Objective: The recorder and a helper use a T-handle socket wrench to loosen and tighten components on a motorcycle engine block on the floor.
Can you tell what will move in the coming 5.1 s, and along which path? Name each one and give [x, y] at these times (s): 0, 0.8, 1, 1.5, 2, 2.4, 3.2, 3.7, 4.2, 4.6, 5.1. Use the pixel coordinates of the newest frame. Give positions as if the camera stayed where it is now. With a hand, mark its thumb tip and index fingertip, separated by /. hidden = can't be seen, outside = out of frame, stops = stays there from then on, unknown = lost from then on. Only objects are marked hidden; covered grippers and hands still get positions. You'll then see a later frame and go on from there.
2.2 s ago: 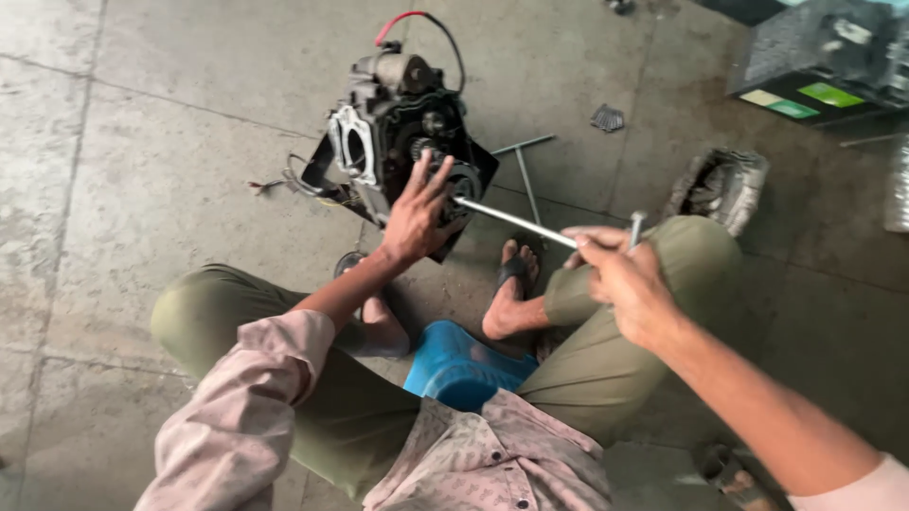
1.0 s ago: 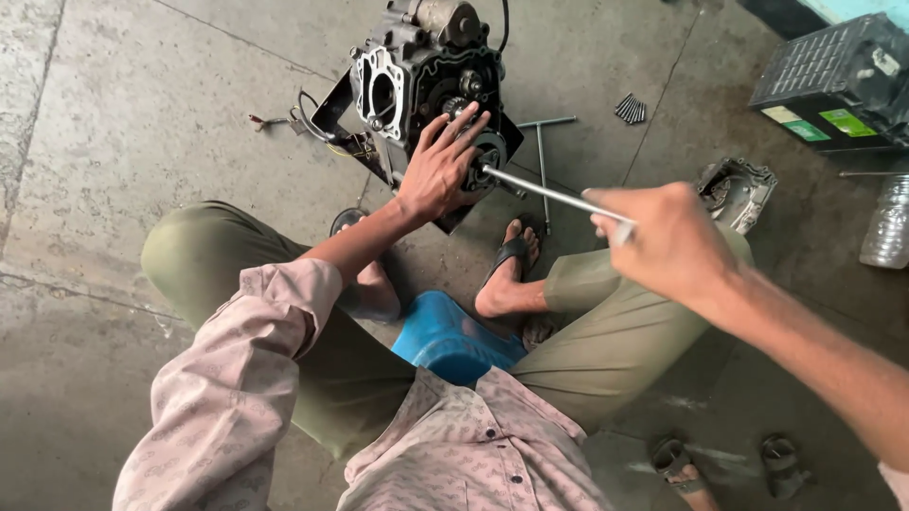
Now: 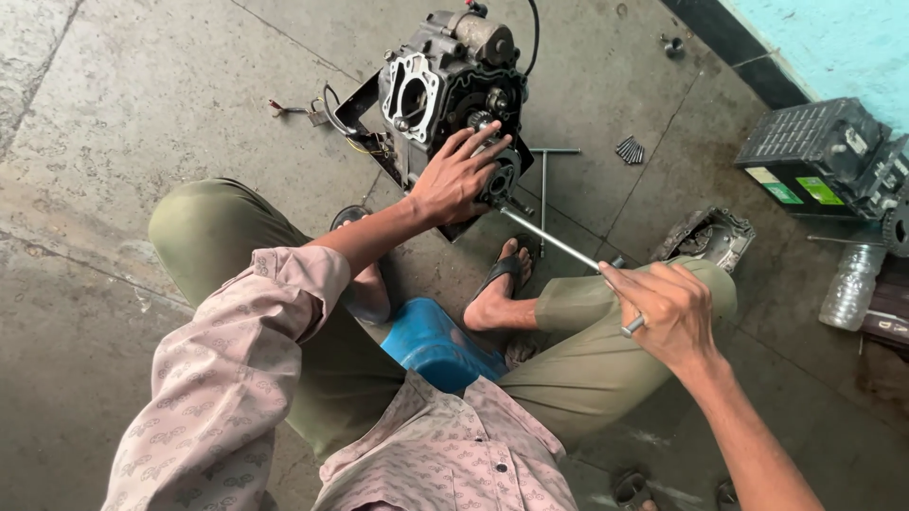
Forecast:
long silver T-handle socket wrench: [572, 253] [572, 251] [572, 248] [567, 249] [570, 251] [571, 240] [571, 241] [583, 266] [582, 253] [591, 249] [577, 239]
left hand: [487, 212]/[496, 163] [487, 213]/[497, 162] [488, 211]/[498, 161] [485, 206]/[495, 159] [480, 195]/[486, 149] [478, 192]/[483, 145] [480, 201]/[479, 155] [490, 196]/[482, 161] [495, 199]/[483, 158] [497, 193]/[498, 153] [561, 254]/[585, 231]
right hand: [621, 286]/[603, 264] [628, 283]/[607, 263] [635, 283]/[603, 261] [610, 285]/[587, 259] [612, 251]/[613, 234] [626, 257]/[657, 243] [598, 275]/[591, 252] [628, 317]/[620, 291] [635, 299]/[622, 272] [644, 265]/[635, 238] [694, 283]/[716, 254]

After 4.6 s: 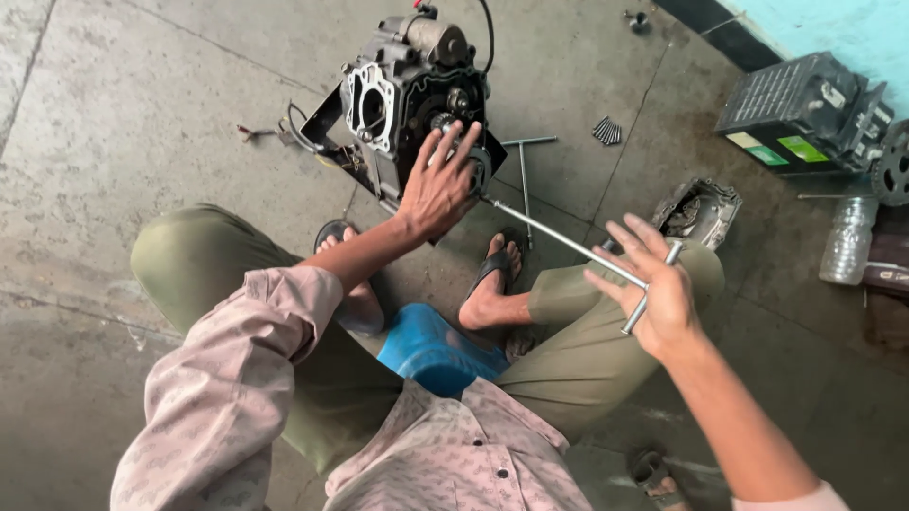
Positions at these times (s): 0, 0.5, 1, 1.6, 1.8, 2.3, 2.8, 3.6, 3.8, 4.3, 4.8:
left hand: [475, 201]/[472, 163] [542, 253]/[563, 228] [586, 263]/[588, 245] [586, 259]/[582, 245] [586, 254]/[583, 241] [598, 251]/[590, 246] [604, 249]/[593, 245] [589, 247]/[575, 246] [589, 244]/[576, 244] [581, 240]/[571, 240] [565, 244]/[555, 244]
right hand: [622, 254]/[612, 229] [672, 265]/[689, 234] [694, 295]/[706, 284] [676, 280]/[691, 296] [691, 269]/[697, 293] [701, 271]/[711, 274] [641, 291]/[681, 264] [672, 252]/[681, 286] [614, 273]/[638, 269] [625, 273]/[650, 254] [646, 271]/[684, 273]

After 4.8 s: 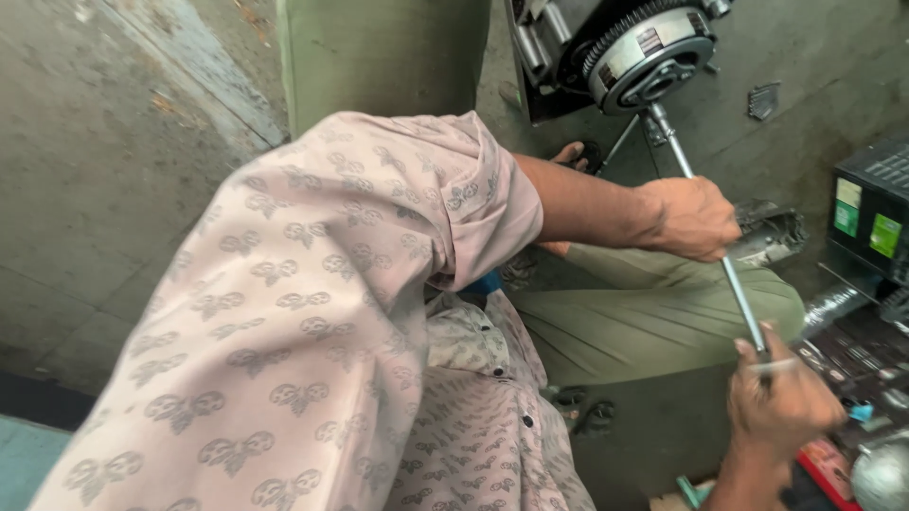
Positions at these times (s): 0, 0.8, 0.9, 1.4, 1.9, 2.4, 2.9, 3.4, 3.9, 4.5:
long silver T-handle socket wrench: [707, 221] [712, 221] [707, 213] [700, 218] [706, 236] [679, 238] [671, 249] [644, 249] [643, 245] [667, 243]
left hand: [701, 238]/[687, 227] [590, 206]/[579, 200] [588, 207]/[577, 200] [631, 224]/[619, 217] [695, 239]/[678, 231] [666, 232]/[659, 222] [642, 212]/[669, 205] [611, 200]/[648, 204] [606, 200]/[650, 199] [570, 213]/[645, 186]
right hand: [755, 333]/[776, 358] [757, 356]/[802, 353] [753, 339]/[782, 338] [787, 334]/[774, 344] [777, 356]/[741, 368] [768, 364]/[776, 363] [730, 369]/[787, 367] [734, 375]/[750, 372] [721, 383]/[750, 364] [710, 342]/[711, 348]

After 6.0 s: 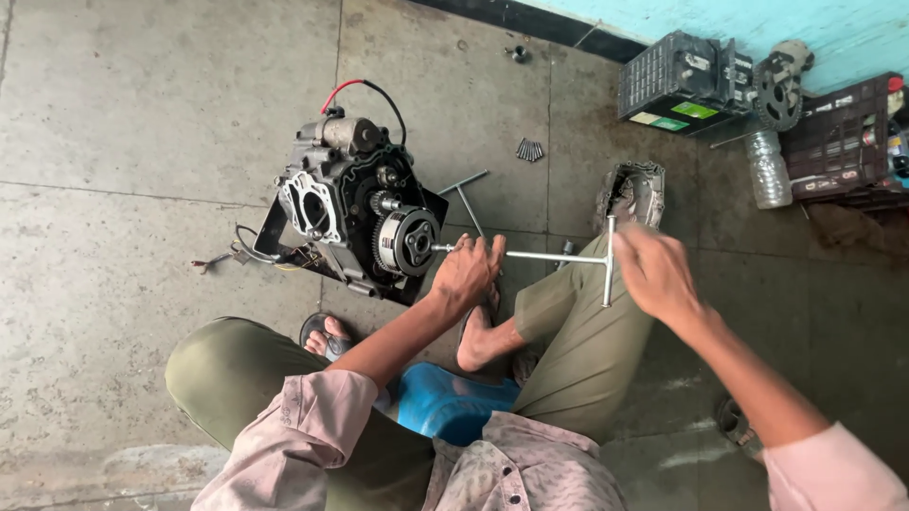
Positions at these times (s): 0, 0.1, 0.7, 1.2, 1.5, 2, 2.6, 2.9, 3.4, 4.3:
long silver T-handle socket wrench: [531, 255] [534, 255] [539, 259] [547, 258] [543, 262] [543, 255] [538, 249] [526, 249] [532, 252] [549, 261]
left hand: [489, 279]/[494, 238] [489, 274]/[495, 238] [496, 273]/[498, 241] [500, 269]/[507, 241] [495, 269]/[500, 244] [493, 261]/[500, 240] [487, 261]/[498, 233] [479, 260]/[492, 225] [438, 236]/[431, 227] [438, 243]/[428, 220]
right hand: [613, 241]/[624, 241] [615, 244]/[617, 219] [617, 266]/[616, 253] [631, 269]/[614, 250] [628, 270]/[625, 261] [630, 256]/[635, 264] [629, 241]/[629, 236] [599, 247]/[559, 236] [602, 253]/[569, 245] [613, 282]/[595, 264]

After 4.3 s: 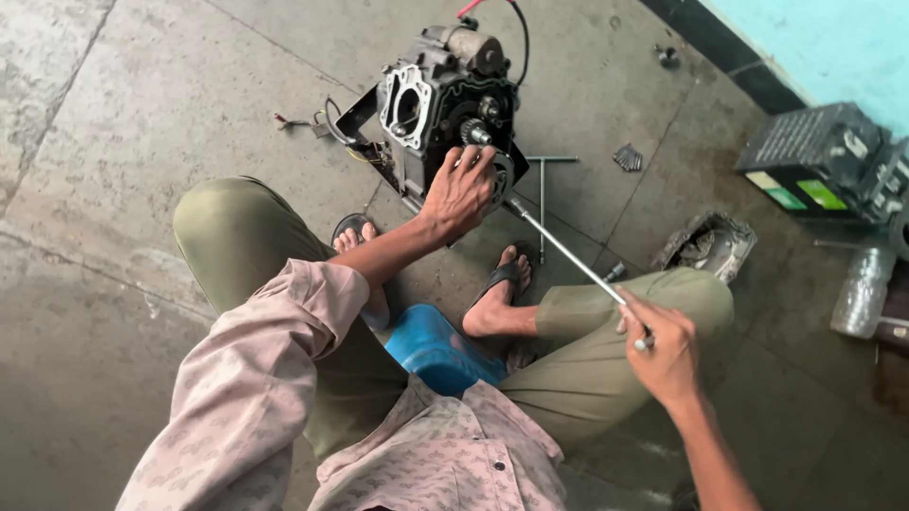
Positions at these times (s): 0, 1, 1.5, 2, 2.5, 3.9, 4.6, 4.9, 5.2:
long silver T-handle socket wrench: [575, 261] [568, 237] [561, 235] [568, 235] [568, 258] [556, 247] [554, 266] [556, 273] [548, 271]
left hand: [476, 197]/[477, 170] [481, 214]/[482, 181] [483, 224]/[482, 175] [479, 221]/[480, 168] [474, 216]/[476, 176] [480, 211]/[487, 164] [483, 212]/[486, 164] stops
right hand: [627, 310]/[618, 285] [622, 274]/[604, 249] [605, 271]/[587, 241] [597, 254]/[588, 242] [609, 293]/[602, 270] [591, 280]/[575, 256] [593, 284]/[613, 238] [631, 303]/[681, 275] [577, 314]/[572, 278]

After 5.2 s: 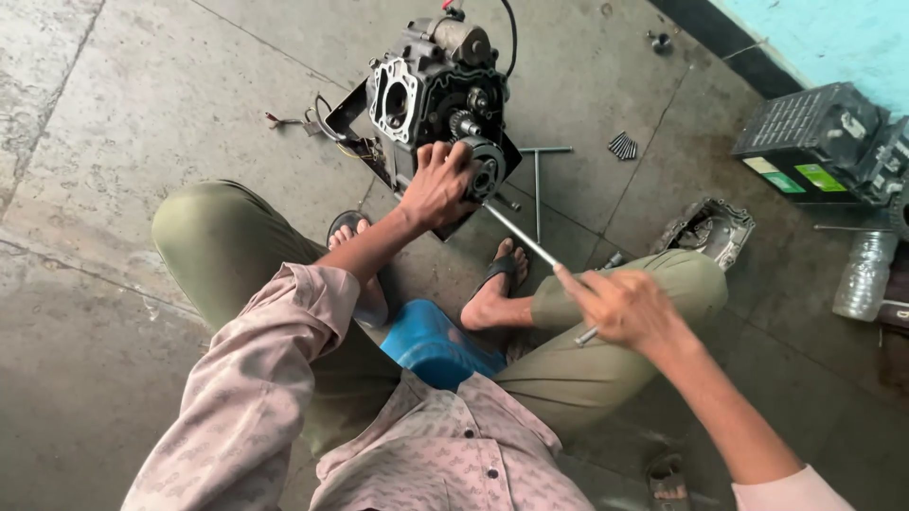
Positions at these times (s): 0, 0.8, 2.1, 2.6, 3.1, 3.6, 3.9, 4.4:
long silver T-handle socket wrench: [543, 254] [540, 253] [548, 242] [537, 251] [565, 220] [547, 230] [546, 226] [550, 219]
right hand: [574, 295]/[566, 260] [578, 296]/[569, 267] [596, 277]/[570, 252] [580, 288]/[552, 259] [600, 265]/[593, 240] [587, 267]/[572, 241] [595, 259]/[569, 237] [599, 259]/[581, 237]

